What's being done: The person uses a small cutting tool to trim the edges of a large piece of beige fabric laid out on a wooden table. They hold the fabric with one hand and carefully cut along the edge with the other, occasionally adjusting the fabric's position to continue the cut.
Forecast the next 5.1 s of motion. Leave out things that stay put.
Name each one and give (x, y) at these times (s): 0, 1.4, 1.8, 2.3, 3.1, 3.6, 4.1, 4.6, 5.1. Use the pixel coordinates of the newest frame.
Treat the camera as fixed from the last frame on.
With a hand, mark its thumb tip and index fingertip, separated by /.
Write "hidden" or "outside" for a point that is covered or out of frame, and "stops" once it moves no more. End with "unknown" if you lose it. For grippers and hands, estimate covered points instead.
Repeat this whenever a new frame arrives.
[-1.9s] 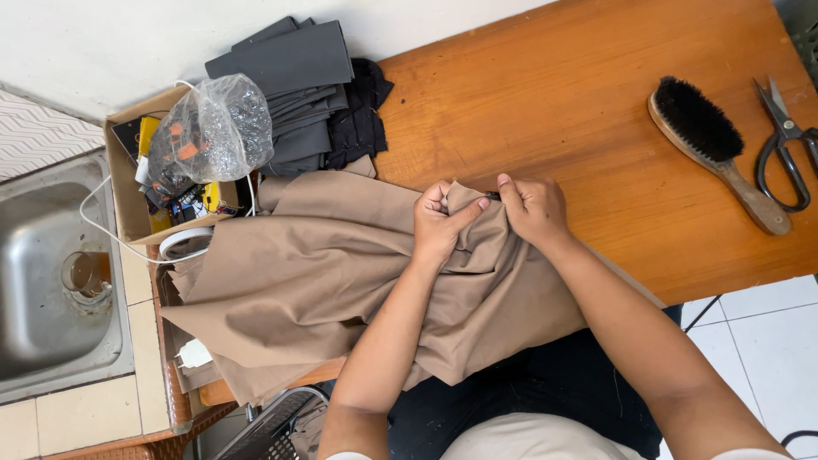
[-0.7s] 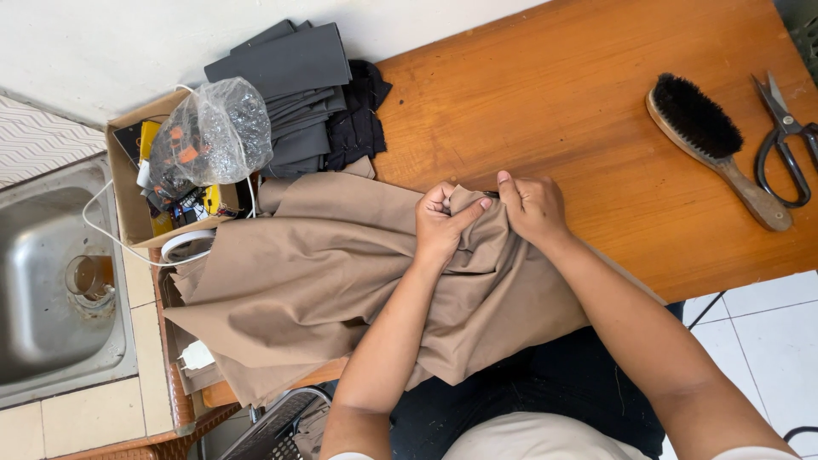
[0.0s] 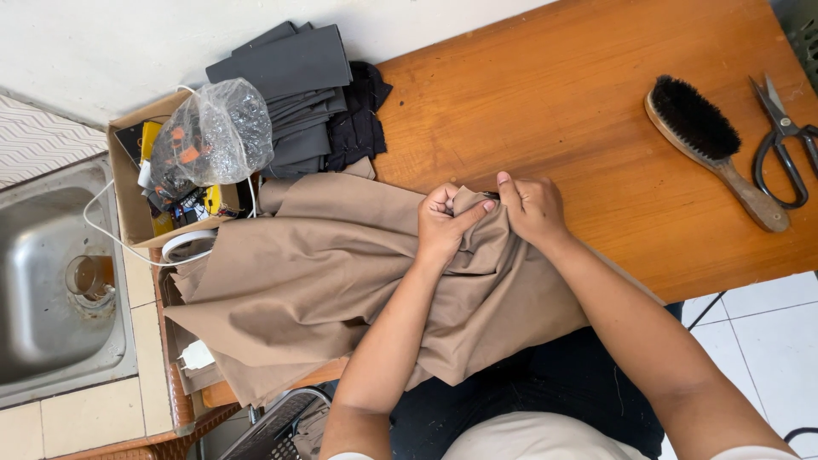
small black thread snips: (493, 195) (495, 195) (504, 191) (536, 193) (533, 190) (532, 193) (514, 193) (494, 197) (491, 201)
left hand: (493, 203)/(468, 204) (497, 204)/(472, 206) (497, 203)/(473, 204) (457, 181)/(462, 196) (481, 193)/(481, 194) (489, 212)/(483, 205) (488, 204)/(470, 198) (484, 204)/(464, 193) (488, 208)/(471, 189)
right hand: (504, 175)/(516, 211) (505, 176)/(519, 211) (517, 170)/(519, 205) (497, 206)/(504, 200) (502, 186)/(498, 189) (494, 201)/(498, 190) (521, 166)/(499, 198) (505, 180)/(521, 214) (503, 182)/(520, 215)

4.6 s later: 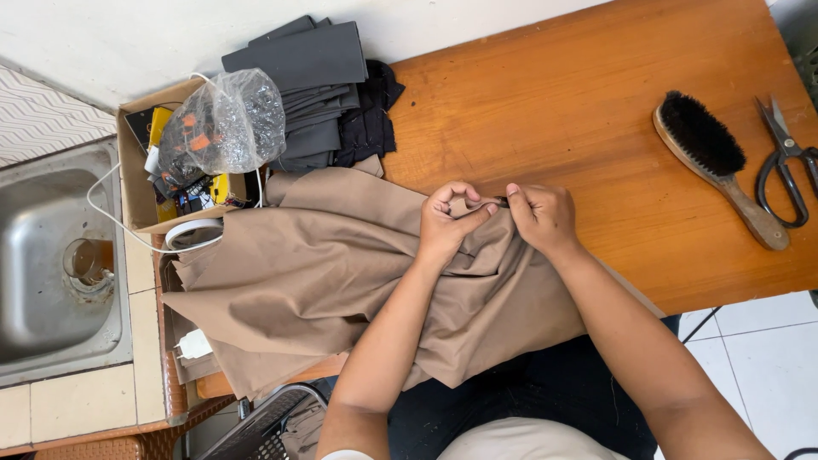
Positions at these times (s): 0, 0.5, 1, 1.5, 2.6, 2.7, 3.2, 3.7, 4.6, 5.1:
left hand: (494, 207)/(474, 195) (497, 211)/(481, 191) (499, 211)/(483, 195) (497, 211)/(481, 197) (502, 214)/(493, 204) stops

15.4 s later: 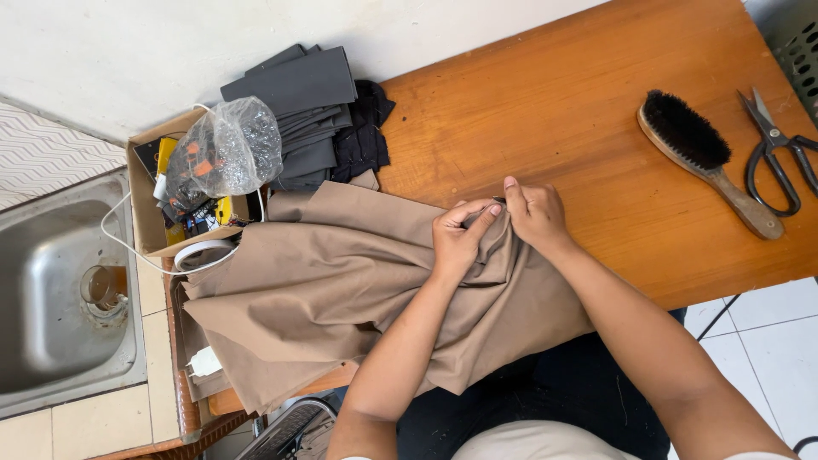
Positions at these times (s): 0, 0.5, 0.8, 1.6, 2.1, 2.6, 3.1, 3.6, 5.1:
large beige fabric piece: (396, 286) (394, 299) (387, 318) (455, 279) (462, 264) (427, 260) (433, 269) (434, 283) (454, 304)
small black thread snips: (501, 199) (527, 211) (590, 249) (630, 356) (670, 341) (598, 354) (616, 361) outside (587, 370)
left hand: (501, 208)/(498, 201) (485, 205)/(487, 187) (446, 240)/(434, 221) (516, 236)/(543, 182) (380, 269)/(369, 233) (340, 148)/(326, 97) (563, 421)/(554, 414) (560, 355)/(568, 371) (596, 359)/(582, 372)
right hand: (511, 180)/(516, 214) (497, 215)/(499, 205) (563, 247)/(569, 241) (600, 347)/(613, 372) (642, 336)/(654, 354) (566, 356)/(591, 382) (599, 359)/(584, 369) outside (599, 367)/(577, 392)

